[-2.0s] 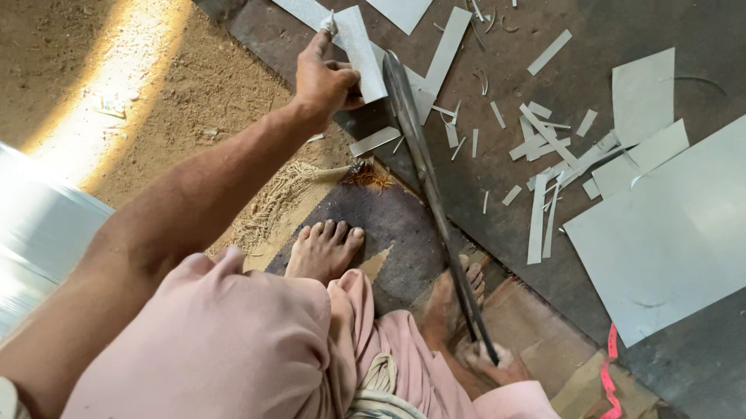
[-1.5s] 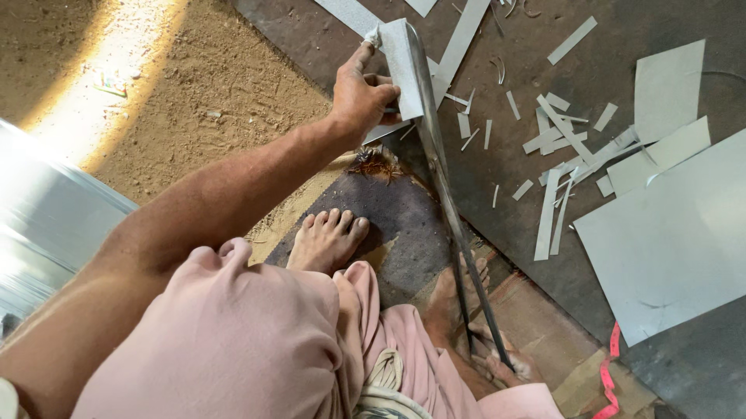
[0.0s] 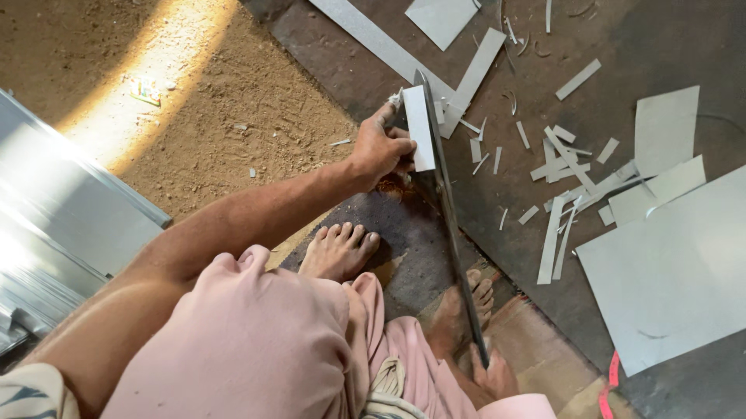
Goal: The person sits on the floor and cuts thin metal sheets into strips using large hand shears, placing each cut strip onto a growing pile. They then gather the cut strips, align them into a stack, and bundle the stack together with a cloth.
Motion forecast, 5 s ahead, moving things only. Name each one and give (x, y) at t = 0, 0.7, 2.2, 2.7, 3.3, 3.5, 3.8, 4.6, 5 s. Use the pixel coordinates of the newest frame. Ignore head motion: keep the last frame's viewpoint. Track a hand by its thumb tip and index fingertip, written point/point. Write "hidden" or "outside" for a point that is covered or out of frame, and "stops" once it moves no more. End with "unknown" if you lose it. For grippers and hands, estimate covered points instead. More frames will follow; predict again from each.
large metal hand shears: (444, 192) (453, 222) (453, 222) (453, 222) (453, 222) (438, 146) (428, 141) stops
short metal strip: (418, 128) (273, 100) (266, 88) stops
long metal strip: (375, 40) outside outside (492, 338) outside (381, 5) (423, 45) (434, 55) (479, 56)
left hand: (410, 144)/(400, 103) (257, 86)/(255, 98) (441, 226)/(411, 175) (455, 192)/(476, 183) (331, 33)/(342, 31) (343, 24)/(352, 31) (366, 67)/(378, 66) (377, 72)/(389, 78) (376, 74)/(386, 78)
right hand: (474, 351)/(478, 354) (386, 58)/(392, 24) (495, 374)/(566, 388) (500, 307)/(560, 317) unknown

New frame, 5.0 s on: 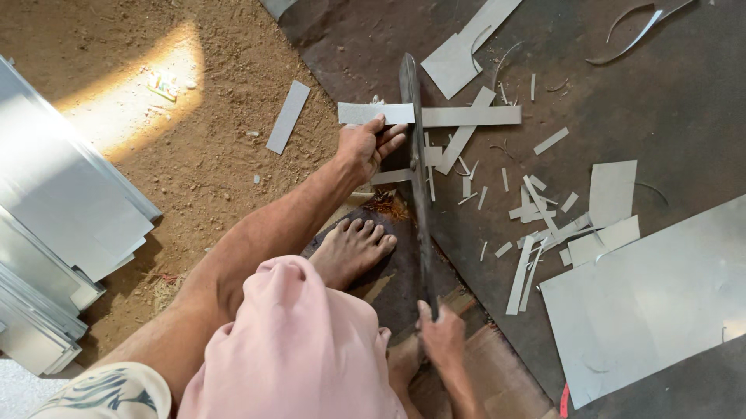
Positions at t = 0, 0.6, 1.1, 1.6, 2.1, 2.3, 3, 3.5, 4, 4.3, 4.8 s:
large metal hand shears: (418, 180) (431, 178) (431, 178) (420, 189) (424, 188) (424, 188) (425, 188) (419, 189) (418, 190) (408, 196) (405, 193)
short metal strip: (375, 114) (415, 246) (412, 216) (386, 75) (401, 92) (400, 91) (404, 95) (400, 97) (401, 108) (378, 105) (300, 118)
left hand: (381, 115)/(388, 120) (410, 253)/(410, 252) (396, 226)/(412, 192) (382, 83)/(374, 43) (395, 103)/(384, 61) (392, 104)/(379, 63) (395, 110)/(382, 67) (393, 111)/(383, 70) (394, 121)/(384, 80) (370, 119)/(366, 86) (292, 117)/(294, 112)
right hand: (419, 306)/(422, 315) (435, 224)/(431, 222) (430, 198)/(431, 196) (419, 304)/(427, 317) (442, 315)/(430, 301) (442, 314)/(431, 301) (432, 311)/(435, 297) (421, 303)/(424, 304) (422, 301)/(424, 303) (410, 298)/(434, 297) (456, 129)/(454, 106)

